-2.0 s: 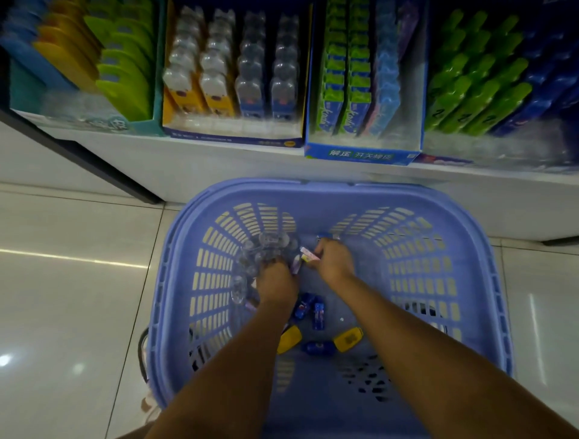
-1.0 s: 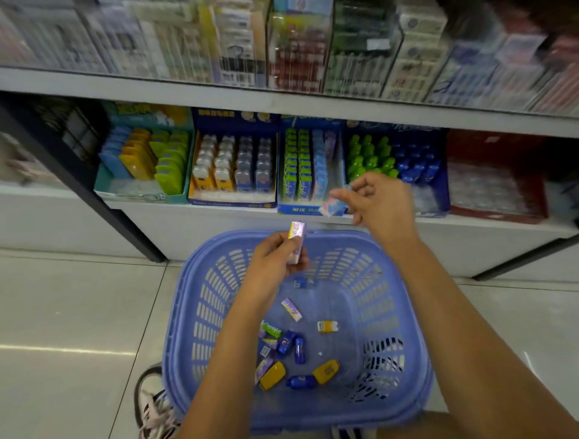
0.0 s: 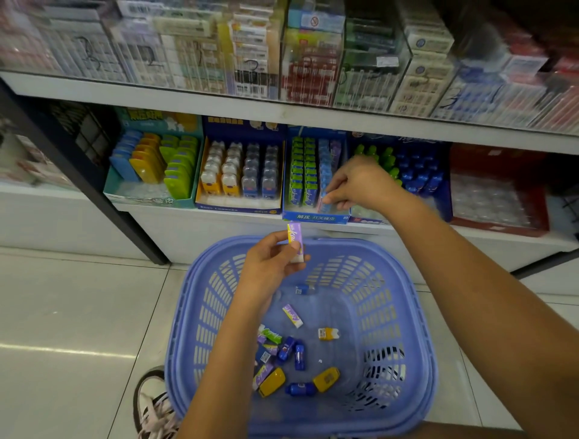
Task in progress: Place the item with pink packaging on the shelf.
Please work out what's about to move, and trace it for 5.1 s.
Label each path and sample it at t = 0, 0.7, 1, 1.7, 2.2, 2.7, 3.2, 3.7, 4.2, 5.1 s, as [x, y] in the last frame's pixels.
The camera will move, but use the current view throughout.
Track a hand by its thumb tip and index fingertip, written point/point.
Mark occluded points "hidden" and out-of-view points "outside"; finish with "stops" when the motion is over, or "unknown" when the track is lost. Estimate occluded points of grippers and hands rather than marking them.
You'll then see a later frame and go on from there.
purple and yellow pack: [295, 241] [356, 162] [338, 158] [336, 162] [336, 162] [336, 162] [336, 162] hidden hidden hidden
purple and yellow pack: [292, 316] [292, 316] [292, 316] [292, 316] [291, 310] [305, 308] [367, 186] [338, 164] [337, 165] hidden
purple and yellow pack: hidden hidden hidden hidden hidden hidden [306, 274] [323, 223] [316, 212] [340, 168]
left hand: [295, 241]/[300, 236] [335, 210]/[327, 176] [329, 220]/[326, 179] [288, 268]/[283, 280] [256, 331]/[255, 322] [258, 350]/[254, 341] [308, 279]/[302, 276] [322, 234]/[321, 225] [313, 225]/[314, 215] [313, 216]/[307, 178]
right hand: [322, 202]/[327, 196] [369, 158]/[368, 154] [343, 157]/[336, 160] [322, 225]/[334, 225] [291, 318]/[300, 305] [298, 308]/[304, 297] [376, 187]/[381, 181] [341, 156]/[341, 150] [343, 161]/[343, 151] [345, 161]/[347, 155]

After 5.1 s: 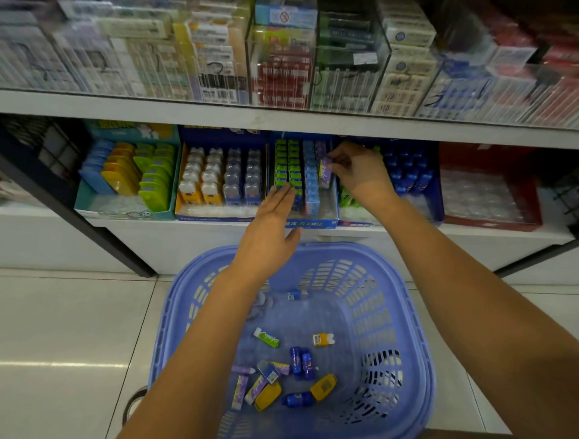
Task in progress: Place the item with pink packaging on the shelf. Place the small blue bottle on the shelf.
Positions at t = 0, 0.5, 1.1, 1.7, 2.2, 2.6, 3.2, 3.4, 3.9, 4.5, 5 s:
small blue bottle: [308, 364] [308, 364] [308, 364] [305, 356] [330, 314] [403, 240] [416, 193] stops
small blue bottle: [296, 360] [296, 360] [296, 360] [295, 355] [307, 348] [353, 279] [372, 243] [372, 239] [375, 219] [412, 195] [439, 186]
left hand: [299, 223]/[291, 183] [300, 224]/[292, 183] [285, 279]/[279, 291] [293, 356]/[293, 344] [308, 358]/[303, 350] [337, 274]/[345, 276] [357, 247]/[364, 243] [358, 245]/[362, 242] [359, 225]/[373, 227] [411, 207]/[399, 192] [392, 243]/[390, 208]
right hand: [330, 163]/[332, 156] [328, 169]/[330, 163] [304, 291]/[307, 285] [302, 365]/[305, 352] [332, 308]/[331, 305] [405, 231]/[409, 229] [410, 189]/[417, 175] [405, 191]/[412, 178] [410, 184]/[413, 182] [422, 188]/[417, 180] [442, 184]/[445, 171]

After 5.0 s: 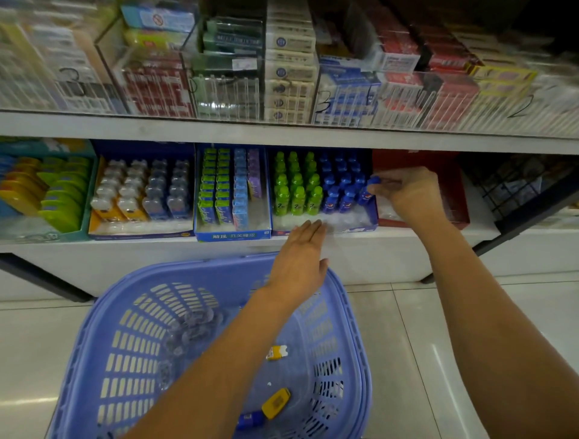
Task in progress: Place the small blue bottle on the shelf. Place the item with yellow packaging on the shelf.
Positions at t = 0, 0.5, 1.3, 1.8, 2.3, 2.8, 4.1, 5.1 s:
flat yellow case: [276, 403] [276, 403] [276, 403] [259, 358] [268, 315] [180, 276] [17, 213] hidden
flat yellow case: hidden hidden [219, 418] [200, 386] [177, 347] [148, 298] outside outside
left hand: [327, 251]/[323, 214] [323, 244]/[321, 215] [214, 406]/[217, 400] [224, 389]/[228, 375] [218, 374]/[218, 373] [144, 288]/[153, 301] outside outside
right hand: [371, 188]/[375, 176] [361, 197]/[367, 185] [286, 397]/[277, 385] [257, 362]/[255, 342] [271, 316]/[268, 300] [172, 260]/[167, 250] [9, 200]/[27, 192] outside

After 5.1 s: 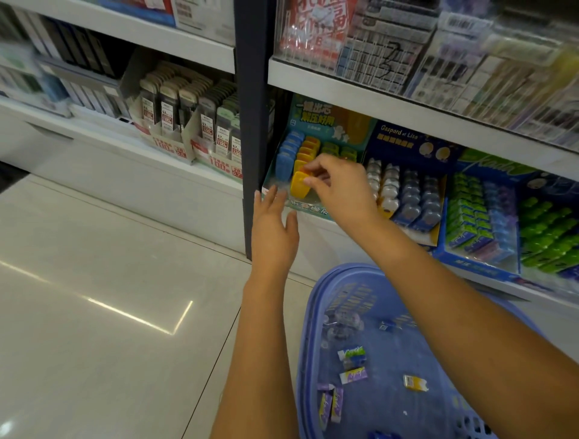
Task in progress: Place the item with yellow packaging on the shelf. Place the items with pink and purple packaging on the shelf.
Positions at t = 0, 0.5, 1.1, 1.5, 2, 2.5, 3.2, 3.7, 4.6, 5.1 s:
purple and yellow pack: [354, 375] [354, 375] [354, 375] [350, 375] [409, 356] [554, 249] [504, 229] [545, 231] hidden hidden
purple and yellow pack: [326, 386] [326, 386] [326, 386] [352, 367] [394, 336] [447, 296] [476, 275] [549, 242] [511, 241] [511, 241]
left hand: [290, 208]/[282, 184] [299, 215]/[284, 187] [357, 331]/[358, 343] [335, 370]/[324, 366] [341, 370]/[335, 364] [436, 303]/[445, 302] [469, 286]/[470, 278] [512, 268]/[496, 244] [434, 297]/[434, 297] [335, 391]/[326, 387]
right hand: [305, 178]/[305, 167] [310, 175]/[304, 170] [390, 365]/[379, 352] [363, 373]/[361, 362] [422, 354]/[414, 344] [572, 245]/outside [518, 227]/[514, 220] [564, 236]/[571, 229] [514, 261]/[516, 263] unknown

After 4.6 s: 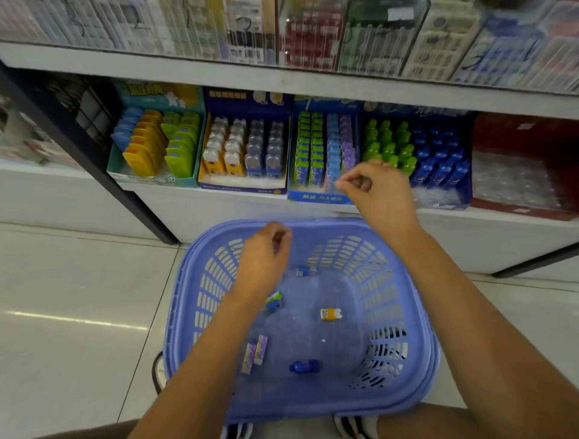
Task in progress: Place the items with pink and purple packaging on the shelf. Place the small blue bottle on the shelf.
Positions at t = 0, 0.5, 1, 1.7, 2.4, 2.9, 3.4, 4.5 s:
purple and yellow pack: [261, 349] [261, 349] [287, 323] [380, 174] [349, 172] [350, 166] hidden hidden
purple and yellow pack: [248, 358] [248, 358] [269, 321] [312, 244] [321, 226] [356, 178] [349, 181] [341, 180]
left hand: [286, 234]/[290, 235] [248, 339]/[246, 338] [251, 345]/[249, 345] [313, 239]/[310, 243] [322, 233]/[317, 224] [329, 206]/[321, 177] [322, 221]/[321, 181] [264, 318]/[258, 315]

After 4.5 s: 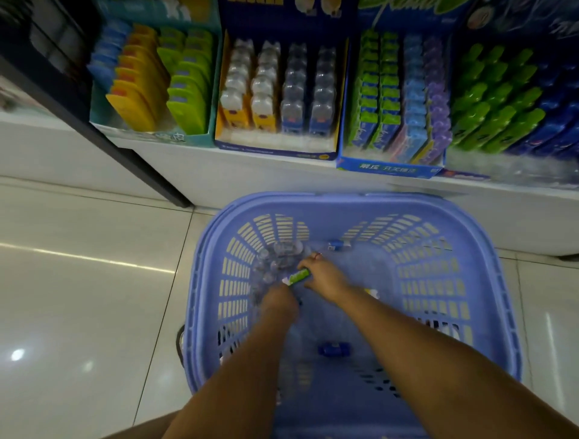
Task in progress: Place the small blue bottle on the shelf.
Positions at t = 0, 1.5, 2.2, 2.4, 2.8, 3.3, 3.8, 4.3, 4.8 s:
green pack: [297, 277] [394, 142] [390, 146] [385, 145] hidden hidden hidden [397, 148] [397, 148]
blue case with clear cap: hidden [311, 213] [301, 206] [299, 206] [308, 176] [321, 129] [318, 131] stops
left hand: [290, 294]/[283, 289] [314, 204]/[325, 216] [319, 202]/[316, 226] [320, 204]/[314, 229] [320, 186]/[299, 187] [297, 181]/[283, 133] [295, 184]/[283, 136] [296, 214]/[299, 209] [337, 350]/[327, 341]
right hand: [307, 281]/[299, 268] [387, 129]/[391, 110] [385, 143]/[394, 127] [379, 145]/[388, 129] [302, 195]/[285, 166] [320, 121]/[324, 107] [319, 114]/[322, 105] [320, 174]/[328, 157] [350, 271]/[345, 249]

